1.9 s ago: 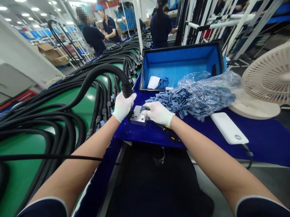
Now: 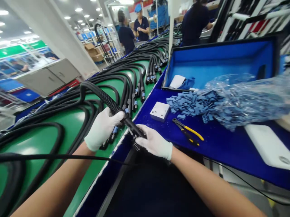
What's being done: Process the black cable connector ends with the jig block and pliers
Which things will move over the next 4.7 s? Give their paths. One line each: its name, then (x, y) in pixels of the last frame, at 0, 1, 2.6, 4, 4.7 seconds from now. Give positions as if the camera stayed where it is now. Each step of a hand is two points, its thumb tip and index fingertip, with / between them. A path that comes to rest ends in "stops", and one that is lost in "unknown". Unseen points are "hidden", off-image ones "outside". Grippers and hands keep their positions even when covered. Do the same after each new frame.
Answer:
black corrugated hose with connector: (101, 95) (120, 104) (126, 109) (127, 121) (121, 57)
yellow-handled pliers: (187, 131) (167, 121) (168, 125) hidden (184, 130)
left hand: (123, 114)/(121, 111) (160, 114)/(160, 111) (170, 110)/(170, 105) (175, 127)/(173, 111) (155, 85)/(153, 84)
right hand: (137, 140)/(133, 128) (180, 134)/(173, 131) (172, 132)/(171, 129) (179, 131)/(182, 119) (199, 121)/(203, 122)

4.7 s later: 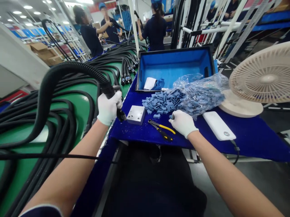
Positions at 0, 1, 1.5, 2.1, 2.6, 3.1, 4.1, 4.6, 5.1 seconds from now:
black corrugated hose with connector: (70, 66) (83, 70) (78, 70) (79, 116) (79, 116) hidden hidden hidden hidden
black corrugated hose with connector: hidden hidden hidden (45, 161) outside (73, 107) (86, 116) (94, 113) (97, 111)
yellow-handled pliers: (161, 129) (161, 129) (161, 129) (161, 129) (161, 129) (161, 129) (141, 125) (144, 128) (145, 126)
small blue plastic clip: (172, 117) (139, 112) (128, 108) (70, 149) hidden hidden hidden hidden hidden
left hand: (123, 92)/(121, 91) (129, 96)/(128, 94) (128, 95)/(127, 92) (59, 168)/(60, 165) outside/(6, 139) (92, 116)/(91, 106) (130, 122)/(130, 118) (133, 121)/(134, 117) (138, 115)/(138, 109)
right hand: (170, 119)/(174, 119) (135, 115)/(135, 114) (124, 111)/(131, 113) (126, 113)/(129, 115) (103, 144)/(99, 133) (122, 146)/(114, 140) (148, 137)/(138, 136) (144, 137)/(144, 135) (147, 131)/(147, 129)

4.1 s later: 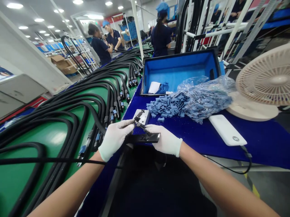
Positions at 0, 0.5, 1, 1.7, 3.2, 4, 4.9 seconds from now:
black corrugated hose with connector: (96, 119) (102, 116) (105, 115) (105, 115) (89, 70) (110, 76) (81, 77)
yellow-handled pliers: (145, 128) (148, 131) (149, 129) (162, 133) stops
small blue plastic clip: hidden hidden hidden hidden (160, 114) (133, 110) (105, 124)
left hand: (135, 124)/(135, 121) (137, 123)/(138, 120) (142, 118)/(142, 113) (144, 122)/(148, 115) (130, 96)/(128, 95) (135, 99)/(134, 96) (109, 109)/(108, 111)
right hand: (152, 139)/(142, 138) (148, 139)/(148, 138) (151, 133)/(151, 131) (151, 136)/(151, 127) (161, 123)/(160, 120) (134, 113)/(136, 115) (131, 117)/(136, 118)

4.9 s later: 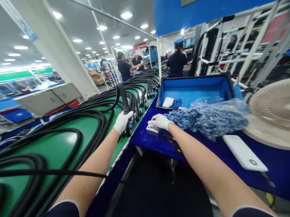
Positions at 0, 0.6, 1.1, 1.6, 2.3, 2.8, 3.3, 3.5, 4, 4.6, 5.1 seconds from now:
black corrugated hose with connector: (121, 89) (110, 128) hidden hidden hidden hidden hidden hidden hidden hidden hidden
black corrugated hose with connector: hidden (74, 176) (92, 105) (109, 140) (112, 138) (117, 132) (119, 131) (121, 131) (124, 128) (123, 133) (118, 129)
yellow-handled pliers: (172, 141) (172, 141) (172, 141) (172, 141) (167, 138) (159, 134) (160, 135) (160, 134) (166, 138) (174, 144) (174, 144)
small blue plastic clip: (130, 124) (93, 174) (93, 174) hidden hidden hidden hidden hidden hidden hidden hidden
left hand: (134, 114)/(131, 116) (80, 180)/(75, 180) (99, 112)/(98, 106) (145, 155)/(147, 155) (145, 133)/(146, 130) (150, 131)/(151, 127) (159, 125)/(159, 122) (159, 125)/(159, 121) (163, 129)/(166, 124) (162, 139)/(164, 127) (144, 131)/(147, 134)
right hand: (148, 123)/(152, 125) (150, 126)/(150, 126) (114, 163)/(114, 142) (155, 160)/(152, 162) (170, 142)/(165, 141) (165, 142)/(157, 138) (162, 140)/(162, 142) (161, 137)/(160, 139) (169, 139)/(168, 126) (164, 144)/(165, 133) (156, 151)/(159, 141)

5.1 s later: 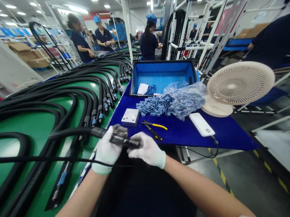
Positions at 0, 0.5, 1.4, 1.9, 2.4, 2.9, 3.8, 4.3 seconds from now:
black corrugated hose with connector: (75, 131) (82, 101) (90, 65) (88, 63) (28, 173) (51, 188) (59, 171) hidden
black corrugated hose with connector: hidden hidden hidden hidden hidden hidden outside (55, 116)
small blue plastic clip: hidden (158, 111) (122, 106) (117, 106) outside outside outside hidden
right hand: (135, 145)/(137, 134) (157, 113)/(159, 112) (126, 111)/(127, 114) (119, 113)/(125, 115) (124, 117)/(124, 118) (123, 117)/(124, 118) (114, 129)/(113, 126) (118, 159)/(106, 153)

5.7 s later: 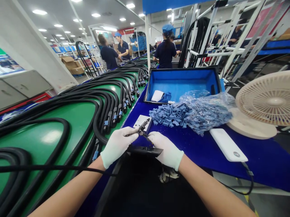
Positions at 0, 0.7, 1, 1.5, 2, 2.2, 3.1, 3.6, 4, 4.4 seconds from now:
black corrugated hose with connector: (97, 131) (95, 129) (95, 126) (90, 125) (93, 135) (93, 136) (113, 67) (121, 73) (126, 76) (105, 92)
yellow-handled pliers: (149, 139) (152, 134) (159, 134) (170, 136) stops
small blue plastic clip: hidden hidden hidden hidden hidden hidden (171, 120) (154, 119) (136, 114) (101, 128)
left hand: (138, 133)/(140, 130) (145, 123)/(148, 119) (148, 124)/(152, 120) (150, 132)/(157, 129) (146, 146)/(154, 145) (149, 147)/(153, 123) (137, 101)/(134, 99) unknown
right hand: (152, 146)/(148, 146) (152, 139)/(151, 139) (164, 137)/(160, 132) (154, 142)/(154, 135) (148, 151)/(151, 130) (150, 150)/(151, 130) (172, 125)/(172, 122) (154, 121)/(157, 124) (135, 119)/(139, 121) (135, 121)/(137, 122)

